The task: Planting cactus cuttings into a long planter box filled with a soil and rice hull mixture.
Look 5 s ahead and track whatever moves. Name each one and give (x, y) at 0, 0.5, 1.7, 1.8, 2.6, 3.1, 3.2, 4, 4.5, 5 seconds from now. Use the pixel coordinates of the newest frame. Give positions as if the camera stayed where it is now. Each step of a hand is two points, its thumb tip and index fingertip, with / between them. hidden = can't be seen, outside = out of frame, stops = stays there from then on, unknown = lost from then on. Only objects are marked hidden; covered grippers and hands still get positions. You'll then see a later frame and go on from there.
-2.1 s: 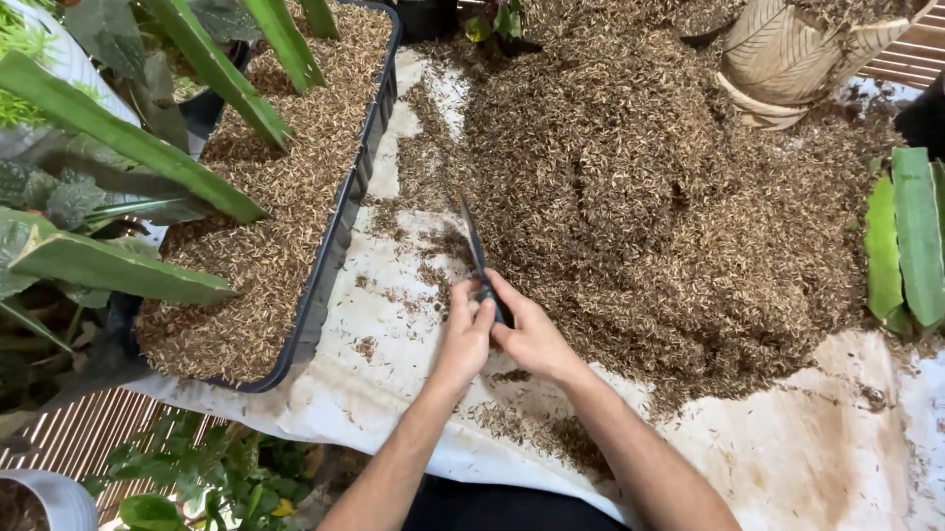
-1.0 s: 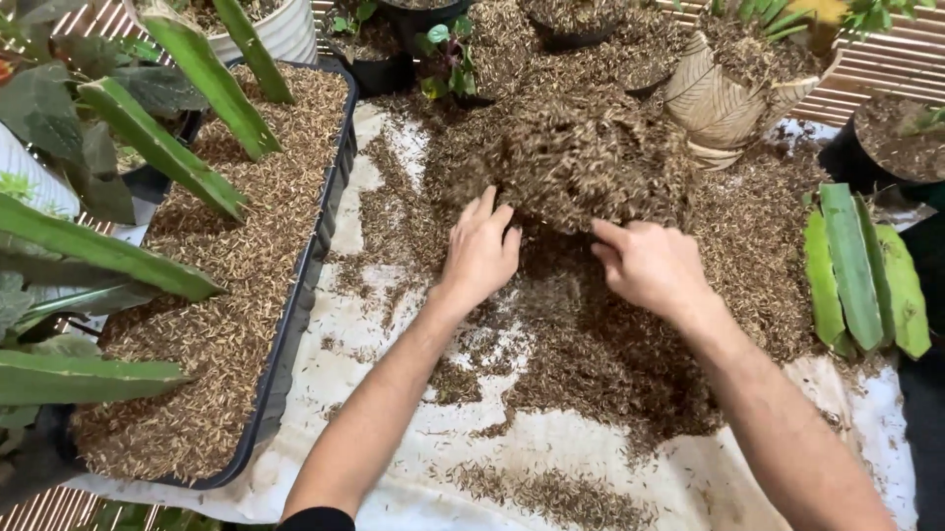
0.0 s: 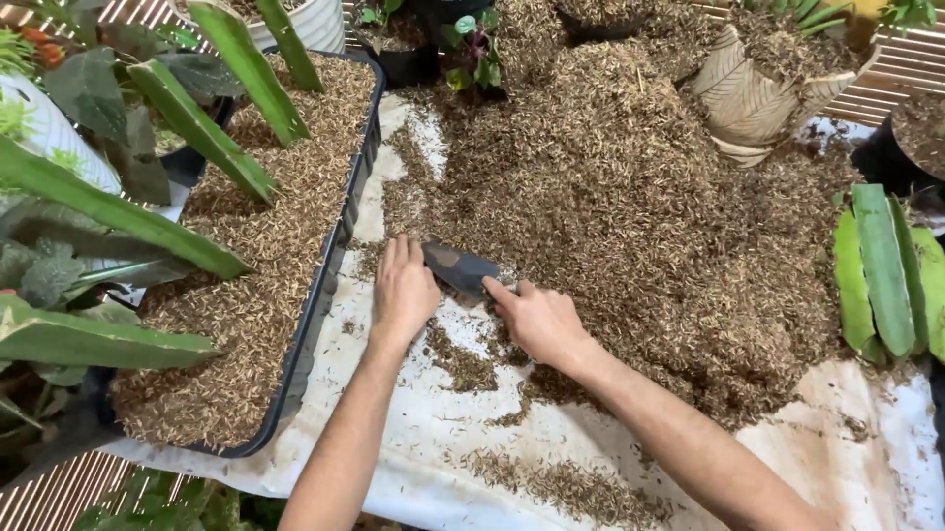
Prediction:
black hand trowel: (470, 273) (553, 180) (621, 407) (616, 381) (687, 254) (694, 111) (701, 119) (739, 457) (785, 318) (795, 177)
left hand: (423, 273)/(416, 245) (524, 176)/(515, 142) (567, 405)/(578, 386) (562, 358)/(569, 355) (578, 229)/(585, 235) (645, 85)/(649, 61) (659, 98)/(665, 53) (661, 471)/(676, 456) (669, 321)/(674, 314) (681, 176)/(682, 165)
right hand: (502, 309)/(486, 285) (582, 204)/(574, 179) (666, 432)/(652, 408) (654, 400)/(652, 390) (691, 267)/(694, 257) (734, 141)/(716, 129) (734, 150)/(708, 146) (795, 477)/(771, 447) (773, 327)/(770, 314) (778, 196)/(775, 182)

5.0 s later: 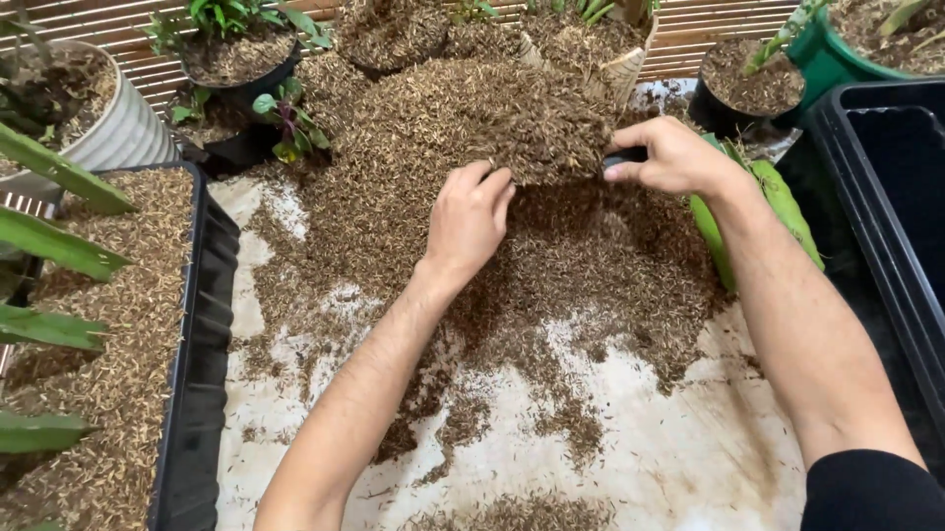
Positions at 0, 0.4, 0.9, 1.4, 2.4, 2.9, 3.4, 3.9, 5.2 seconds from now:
black hand trowel: (617, 158) (542, 141) (580, 383) (529, 437) (405, 398) (454, 298) (516, 288) (572, 315) (595, 332)
left hand: (511, 189)/(511, 177) (483, 154)/(467, 114) (428, 373)/(432, 352) (392, 414)/(400, 396) (301, 395)/(331, 365) (364, 377)/(382, 354) (400, 362)/(412, 345) (421, 374)/(431, 355) (568, 377)/(547, 356)
right hand: (609, 179)/(603, 166) (586, 159)/(589, 178) (630, 401)/(623, 390) (573, 450)/(567, 424) (449, 412)/(449, 387) (487, 320)/(496, 302) (545, 296)/(557, 281) (603, 321)/(616, 307) (672, 345)/(664, 337)

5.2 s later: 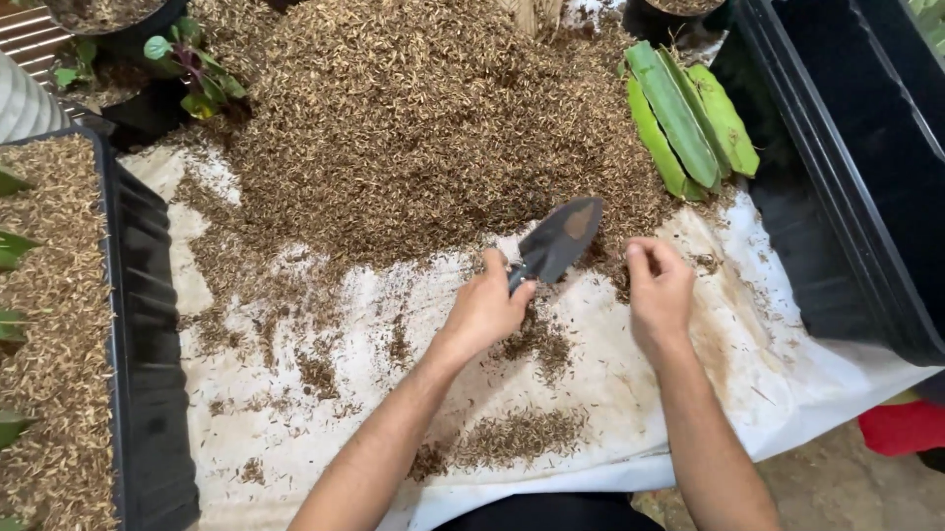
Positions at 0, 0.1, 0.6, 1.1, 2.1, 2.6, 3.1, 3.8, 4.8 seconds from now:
black hand trowel: (552, 248) (577, 269) (623, 226) (602, 167) (496, 59) (526, 91) (620, 125) (555, 96) (514, 73)
left hand: (531, 294)/(509, 279) (555, 307)/(539, 296) (618, 260)/(597, 276) (589, 198)/(581, 218) (478, 80)/(504, 105) (503, 115)/(525, 146) (621, 159)/(615, 186) (552, 119)/(572, 152) (495, 90)/(524, 121)
right hand: (627, 250)/(619, 244) (664, 229)/(660, 224) (689, 215)/(683, 207) (679, 213)/(671, 208) (680, 215)/(672, 211) (679, 213)/(670, 211) (671, 213)/(666, 210) (672, 216)/(664, 213) (631, 221)/(625, 217)

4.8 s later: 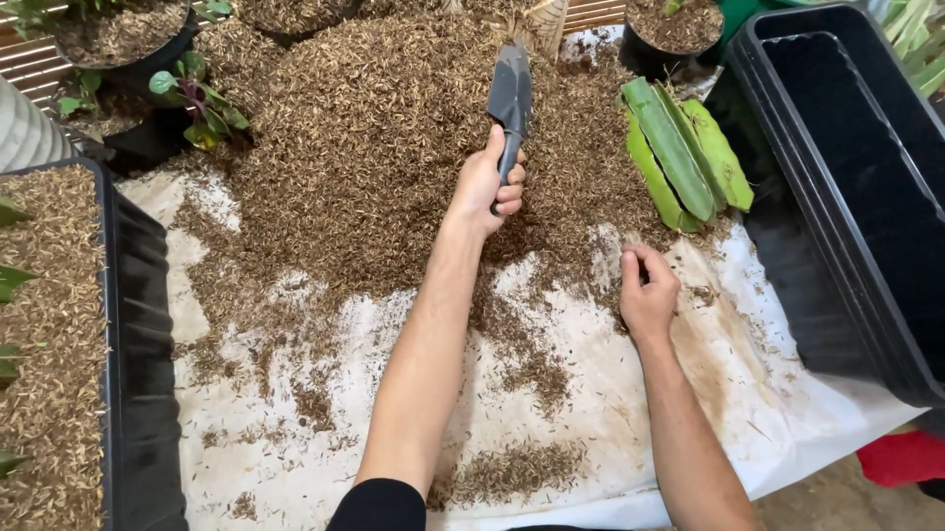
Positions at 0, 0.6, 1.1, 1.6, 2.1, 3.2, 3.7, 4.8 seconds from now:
black hand trowel: (511, 111) (547, 230) (526, 181) (499, 140) (606, 212) (598, 200) (606, 208) (606, 208)
empty long black planter box: (859, 184) (859, 184) (859, 184) (859, 184) (859, 184) (859, 184) (859, 184) (894, 201)
left hand: (492, 125)/(520, 156) (526, 240)/(526, 274) (503, 197)/(516, 233) (479, 158)/(503, 195) (632, 273)/(625, 266) (450, 314)/(444, 293) (456, 325)/(456, 308) (458, 328)/(453, 308)
right hand: (626, 252)/(620, 248) (632, 250)/(625, 245) (635, 251)/(629, 245) (632, 253)/(626, 247) (620, 280)/(613, 240) (606, 225)/(608, 215) (555, 317)/(551, 310) (811, 194)/(831, 195)

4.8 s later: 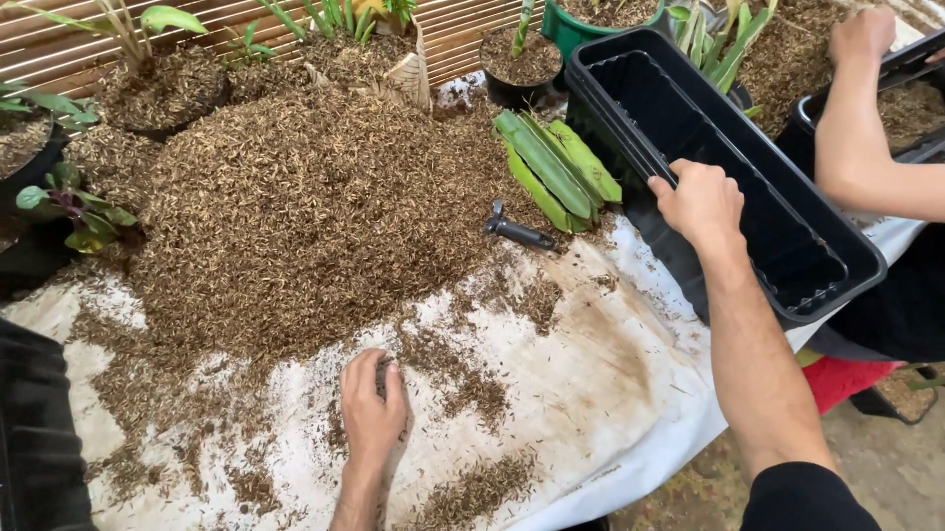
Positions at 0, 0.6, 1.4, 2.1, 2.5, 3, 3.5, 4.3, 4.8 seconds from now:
empty long black planter box: (721, 170) (721, 169) (727, 159) (726, 164) (723, 161) (720, 158) (734, 156) (748, 147) (726, 133)
right hand: (653, 178)/(670, 175) (664, 182)/(686, 198) (674, 179)/(691, 181) (661, 179)/(678, 185) (655, 186)/(648, 145) (656, 181)/(626, 157) (668, 176)/(648, 154) (688, 165)/(680, 140) (668, 184)/(653, 147)

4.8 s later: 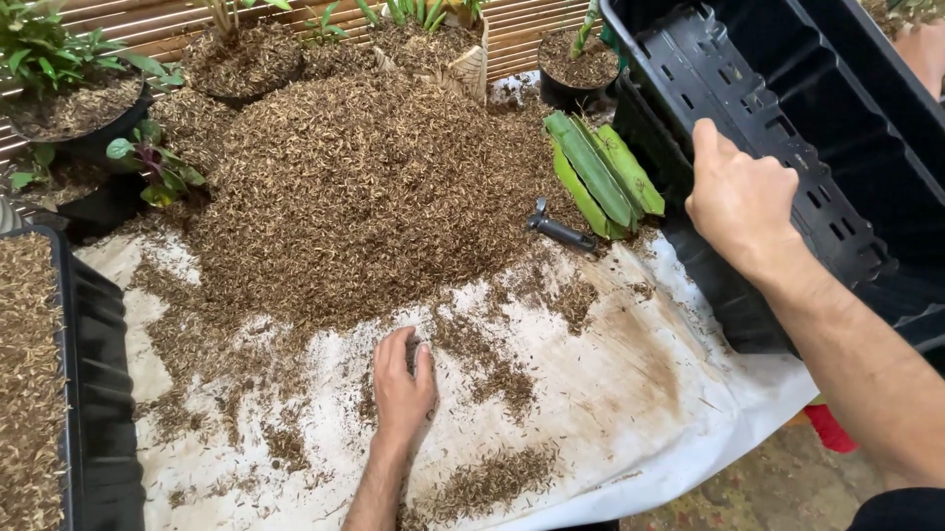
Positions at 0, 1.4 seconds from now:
empty long black planter box: (790, 148) (626, 200)
left hand: (421, 348)/(412, 328) (498, 285)/(500, 234)
right hand: (724, 194)/(713, 155) (565, 264)/(525, 235)

